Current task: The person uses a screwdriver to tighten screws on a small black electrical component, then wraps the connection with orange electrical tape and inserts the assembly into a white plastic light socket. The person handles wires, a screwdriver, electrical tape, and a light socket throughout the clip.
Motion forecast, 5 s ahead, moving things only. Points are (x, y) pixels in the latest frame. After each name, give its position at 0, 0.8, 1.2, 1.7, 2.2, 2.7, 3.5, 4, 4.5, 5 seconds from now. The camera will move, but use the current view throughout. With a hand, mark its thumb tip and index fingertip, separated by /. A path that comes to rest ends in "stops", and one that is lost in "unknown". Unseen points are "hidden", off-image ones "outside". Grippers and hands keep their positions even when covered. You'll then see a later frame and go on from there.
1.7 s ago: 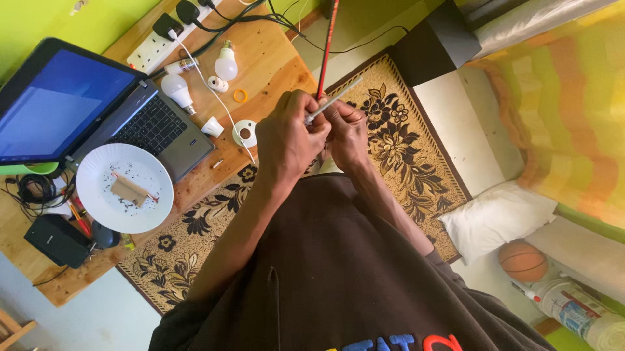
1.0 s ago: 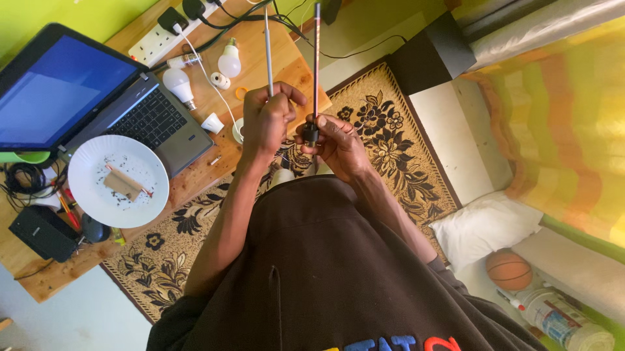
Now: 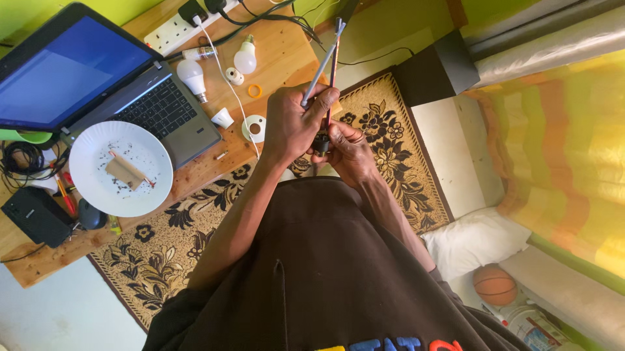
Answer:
silver tester screwdriver: (317, 74) (293, 75) (291, 84) (311, 100) (319, 102) (325, 110) (334, 114) (332, 112) (332, 108) (340, 120)
red and black pencil: (333, 72) (352, 58) (361, 58) (359, 59) (361, 58) (358, 54) (346, 57) (345, 57) (343, 57) (340, 53)
small black lamp-holder component: (321, 143) (327, 132) (329, 128) (334, 130) (334, 125) (331, 123) hidden hidden hidden hidden
left hand: (335, 92)/(332, 98) (300, 107)/(308, 103) (309, 112)/(308, 107) (328, 126)/(330, 116) (329, 124)/(330, 110) (331, 126)/(329, 112) (328, 124)/(324, 118) (327, 123)/(322, 115) (325, 121)/(321, 115) (324, 124)/(327, 112)
right hand: (336, 128)/(317, 125) (344, 117)/(328, 117) (348, 116)/(332, 112) (347, 117)/(335, 111) (347, 116)/(333, 110) (342, 116)/(328, 107) (337, 116)/(325, 110) (337, 115)/(324, 110) (336, 115)/(324, 110) (331, 119)/(322, 111)

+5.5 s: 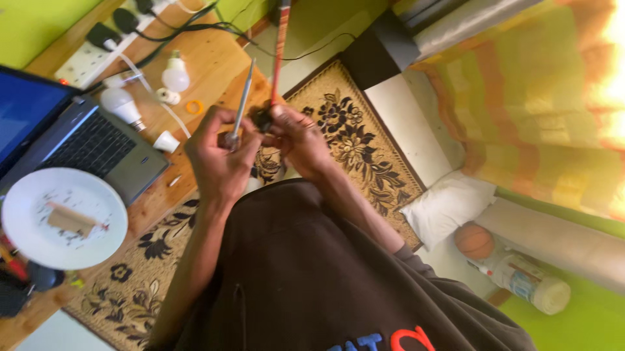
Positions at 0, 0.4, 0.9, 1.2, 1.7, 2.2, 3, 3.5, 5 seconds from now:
silver tester screwdriver: (242, 107) (236, 103) (239, 97) (250, 107) (255, 106) (255, 95) (251, 108) (239, 115) (262, 140)
red and black pencil: (279, 47) (297, 47) (294, 47) (297, 50) (285, 47) (283, 49) (282, 46) (293, 47) (320, 42)
small black lamp-holder component: (262, 119) (274, 111) (272, 112) (273, 115) (270, 116) (263, 117) (267, 111) (269, 111) (294, 90)
left hand: (251, 128)/(246, 122) (254, 122)/(255, 113) (252, 123)/(258, 122) (259, 122)/(259, 118) (269, 122)/(268, 110) (268, 119)/(264, 107) (260, 122)/(260, 114) (253, 132)/(246, 121) (252, 171)/(254, 143)
right hand: (277, 110)/(263, 109) (294, 98)/(275, 95) (290, 98)/(272, 95) (288, 105)/(275, 99) (280, 105)/(267, 99) (282, 103)/(266, 101) (281, 103)/(266, 99) (287, 104)/(273, 99) (315, 82)/(298, 75)

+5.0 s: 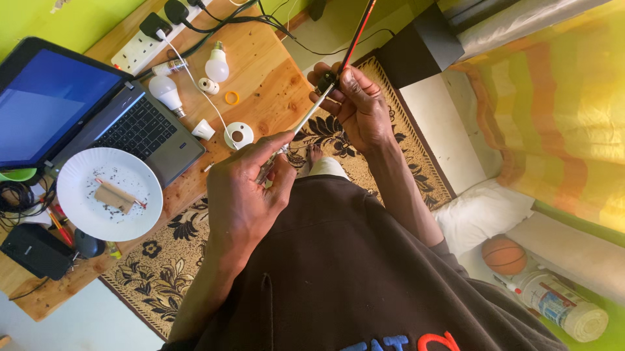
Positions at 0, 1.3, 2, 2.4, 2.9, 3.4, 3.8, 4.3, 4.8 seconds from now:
silver tester screwdriver: (296, 130) (298, 123) (293, 121) (292, 121) (292, 120) (294, 119) (292, 120) (302, 66) (290, 51)
red and black pencil: (357, 34) (360, 31) (362, 29) (360, 25) (358, 24) (360, 18) (360, 12) (323, 45) (280, 59)
small black lamp-holder component: (327, 83) (331, 80) (333, 80) (332, 82) (332, 85) (330, 85) (328, 86) (311, 116) (292, 138)
left hand: (284, 159)/(288, 132) (284, 149)/(288, 122) (284, 141)/(278, 120) (279, 137)/(266, 131) (275, 136)/(261, 134) (276, 133)/(265, 135) (277, 141)/(270, 133) (297, 105)/(278, 75) (292, 84)/(292, 93)
right hand: (349, 75)/(333, 68) (353, 73)/(334, 66) (353, 74)/(339, 66) (352, 74)/(336, 68) (350, 78)/(335, 72) (350, 79)/(335, 73) (348, 79)/(333, 76) (323, 102)/(311, 103) (304, 128)/(289, 123)

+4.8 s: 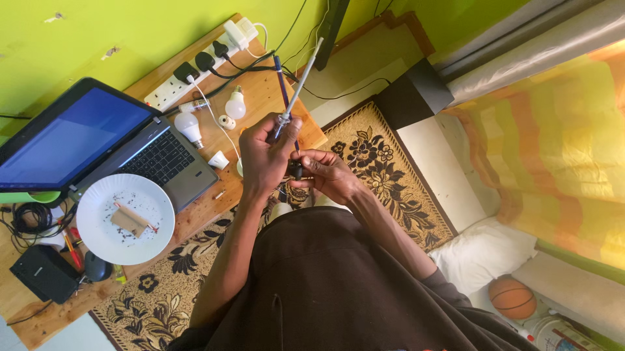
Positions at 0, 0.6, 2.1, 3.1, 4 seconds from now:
silver tester screwdriver: (295, 97) (270, 133) (222, 106) (259, 103) (264, 24)
red and black pencil: (286, 102) (266, 122) hidden hidden hidden
small black lamp-holder component: (295, 169) (311, 161) (361, 135) (385, 119) (401, 170)
thin blue electrical wire: hidden hidden hidden (246, 49) (76, 18)
left hand: (296, 123)/(296, 130) (276, 143)/(269, 145) (227, 122)/(226, 118) (261, 105)/(261, 97) (263, 37)/(260, 34)
right hand: (305, 161)/(293, 156) (314, 174)/(309, 150) (367, 144)/(364, 122) (391, 127)/(387, 104) (411, 185)/(402, 153)

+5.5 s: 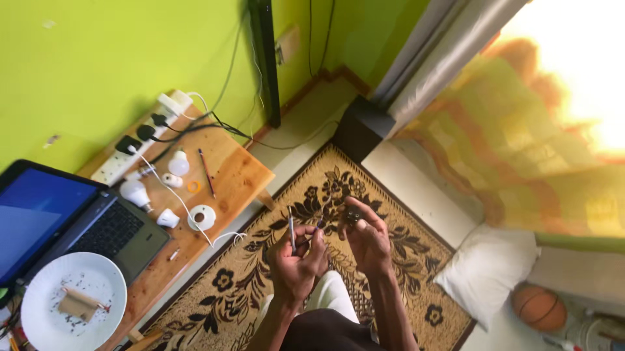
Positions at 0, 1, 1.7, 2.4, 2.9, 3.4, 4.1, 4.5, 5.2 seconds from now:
silver tester screwdriver: (292, 235) (315, 211) (319, 198) (323, 195) (296, 179) (301, 176) (306, 180) (307, 183) (299, 181)
small black lamp-holder component: (352, 215) (356, 185) (350, 181) (347, 175) (353, 191) (366, 196) (371, 197) (369, 200) (368, 204)
thin blue electrical wire: (318, 222) (335, 207) (334, 194) (331, 189) (321, 183) (328, 182) (328, 184) (325, 187) (322, 189)
left hand: (320, 237)/(321, 236) (343, 213)/(339, 204) (341, 200)/(339, 191) (341, 197)/(340, 186) (328, 184)/(333, 180) (334, 184)/(339, 185) (334, 194)/(337, 190) (334, 196)/(334, 195) (328, 196)/(330, 197)
right hand: (362, 225)/(351, 202) (366, 197)/(362, 168) (359, 193)/(354, 164) (351, 190)/(351, 160) (364, 189)/(357, 183) (345, 186)/(344, 182) (354, 185)/(353, 185) (350, 189)/(349, 190) (340, 198)/(341, 192)

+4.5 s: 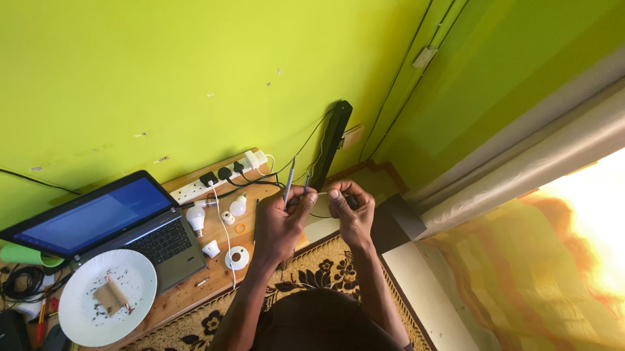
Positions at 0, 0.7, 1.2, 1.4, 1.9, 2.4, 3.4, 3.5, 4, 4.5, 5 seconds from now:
silver tester screwdriver: (289, 185) (281, 184) (287, 185) (295, 185) (297, 184) (283, 184) (294, 192) (294, 192) (295, 190) (300, 191) (306, 195)
small black lamp-holder component: (351, 202) (348, 205) (354, 202) (355, 201) (355, 196) (347, 190) (333, 183) (333, 183) (330, 188) stops
thin blue electrical wire: (308, 190) (304, 192) (315, 198) (321, 206) (323, 202) (314, 195) (311, 200) (311, 200) (310, 198) (312, 200) (313, 204)
left hand: (314, 197)/(316, 197) (309, 197)/(312, 199) (311, 199)/(316, 206) (320, 201)/(323, 210) (325, 201)/(326, 204) (312, 195)/(313, 198) (319, 200)/(317, 198) (319, 202)/(317, 198) (319, 197)/(317, 194) (321, 200)/(318, 195) (326, 206)/(319, 196)
right hand: (332, 192)/(332, 193) (322, 200)/(323, 195) (334, 201)/(327, 187) (333, 196)/(329, 192) (342, 186)/(339, 194) (361, 185)/(342, 176) (345, 186)/(332, 164) (344, 188)/(332, 165) (339, 191)/(328, 168) (338, 196)/(332, 172) (336, 202)/(333, 177)

